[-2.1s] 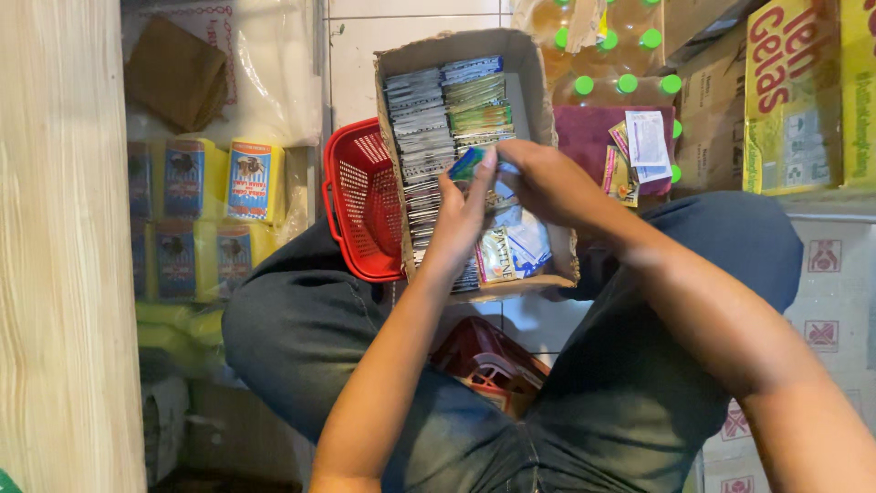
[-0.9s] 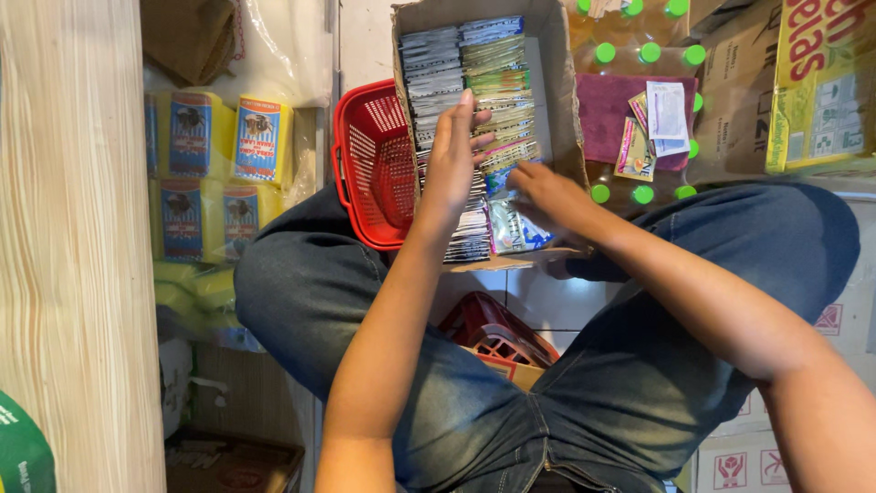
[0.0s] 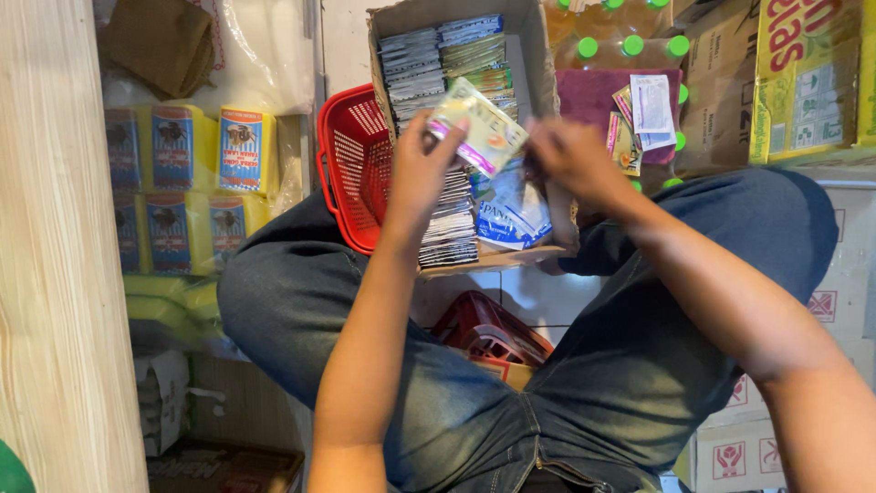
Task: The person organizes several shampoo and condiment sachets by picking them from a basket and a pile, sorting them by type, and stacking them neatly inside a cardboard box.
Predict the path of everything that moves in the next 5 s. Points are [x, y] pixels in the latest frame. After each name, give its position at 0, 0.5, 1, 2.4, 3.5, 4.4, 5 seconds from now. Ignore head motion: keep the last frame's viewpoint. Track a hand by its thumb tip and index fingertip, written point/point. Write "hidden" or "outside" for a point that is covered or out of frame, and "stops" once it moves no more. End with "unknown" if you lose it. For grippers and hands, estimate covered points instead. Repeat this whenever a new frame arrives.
gold and pink Pantene sachet: [478, 127] [473, 120] [465, 115] hidden [450, 196] [450, 196] hidden
bunch of blue Pantene sachets: [513, 216] [513, 216] [501, 225] [548, 128] [486, 101] [468, 91] [466, 86]
left hand: [463, 126]/[459, 114] [457, 117]/[456, 105] [448, 121]/[444, 109] [462, 118]/[487, 109] [439, 123]/[458, 116] [460, 138]/[458, 111] [457, 134]/[450, 115]
right hand: [525, 147]/[528, 153] [511, 232]/[498, 200] [506, 249]/[494, 215] [535, 123]/[535, 87] [537, 99]/[530, 73] [538, 95]/[531, 72] [559, 81]/[565, 57]

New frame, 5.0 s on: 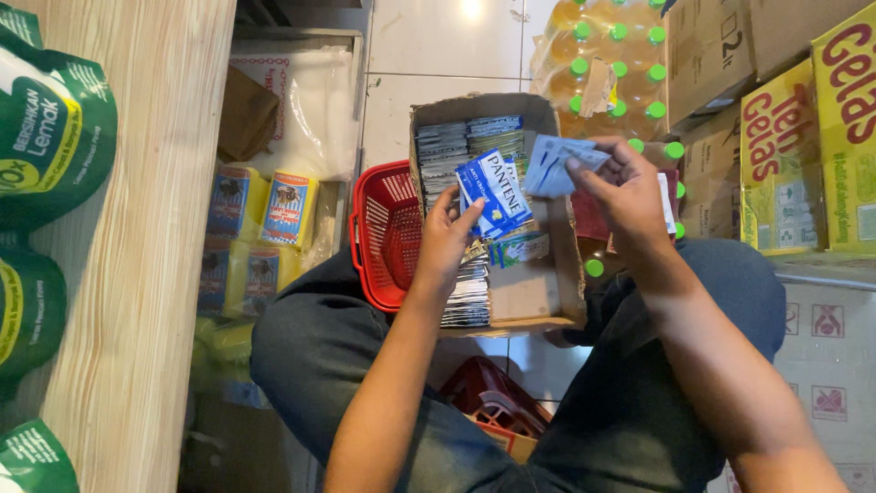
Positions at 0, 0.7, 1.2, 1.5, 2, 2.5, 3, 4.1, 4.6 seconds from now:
bunch of blue Pantene sachets: [517, 183] [491, 190] [507, 193] [508, 187] [505, 203] [507, 192] [492, 196] [481, 228] [495, 242]
left hand: [480, 201]/[474, 184] [480, 197]/[474, 184] [467, 189]/[478, 184] [464, 192]/[474, 187] [485, 198]/[481, 189] [469, 195]/[472, 184] [479, 208]/[469, 190] [476, 202]/[504, 190] [500, 206]/[524, 199]
right hand: [572, 166]/[578, 148] [513, 237]/[506, 181] [543, 187]/[547, 162] [547, 190]/[550, 156] [536, 211]/[531, 155] [543, 190]/[541, 170] [510, 204]/[506, 189] [494, 287]/[512, 161] [500, 291]/[504, 165]

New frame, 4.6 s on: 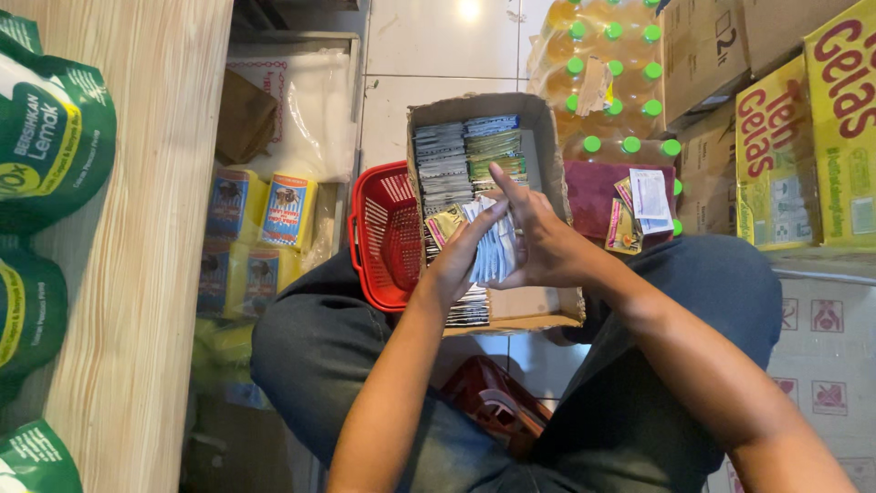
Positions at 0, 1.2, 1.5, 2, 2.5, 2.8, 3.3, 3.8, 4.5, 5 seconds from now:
bunch of blue Pantene sachets: [491, 241] [500, 222] [528, 142] [547, 88] [531, 95] [527, 98] [516, 101] [490, 135] [487, 142] [494, 133]
left hand: [496, 205]/[519, 198] [470, 206]/[465, 184] [478, 184]/[456, 170] [502, 183]/[487, 150] [512, 180]/[486, 149] [515, 183]/[491, 154] [522, 184]/[494, 152] [523, 190]/[502, 155] [524, 196]/[494, 160] [514, 204]/[480, 143]
right hand: [498, 290]/[498, 165] [486, 225]/[499, 191] [528, 143]/[528, 127] [549, 94]/[545, 75] [533, 107]/[534, 82] [526, 112]/[529, 85] [519, 116]/[519, 84] [516, 148]/[492, 120] [509, 148]/[500, 125] [497, 174]/[489, 132]

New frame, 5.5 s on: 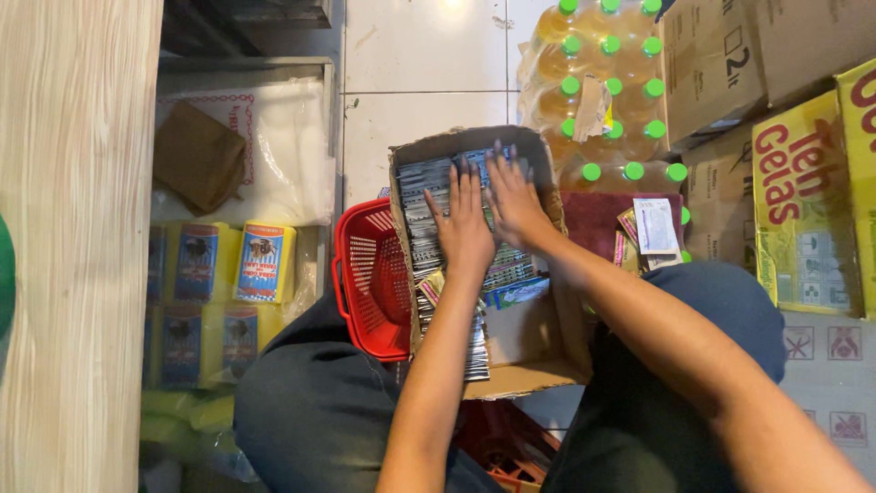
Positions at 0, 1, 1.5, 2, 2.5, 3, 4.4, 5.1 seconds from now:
left hand: [484, 215]/[471, 172] [490, 202]/[489, 163] [496, 198]/[475, 158] [497, 195]/[481, 159] [480, 191]/[475, 145] [460, 291]/[462, 240] [465, 290]/[450, 237] [461, 294]/[450, 241]
right hand: [489, 194]/[491, 152] [496, 180]/[515, 155] [499, 175]/[512, 162] [504, 174]/[507, 152] [487, 233]/[502, 185] [539, 267]/[539, 223] [528, 296]/[525, 278] [507, 281]/[491, 241]

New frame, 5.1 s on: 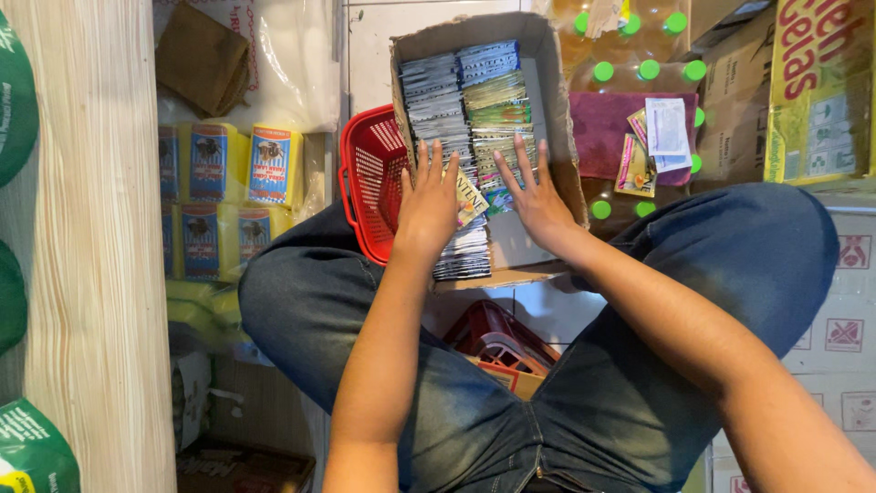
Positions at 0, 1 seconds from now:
right hand: [511, 201]/[495, 155] [495, 184]/[508, 112]

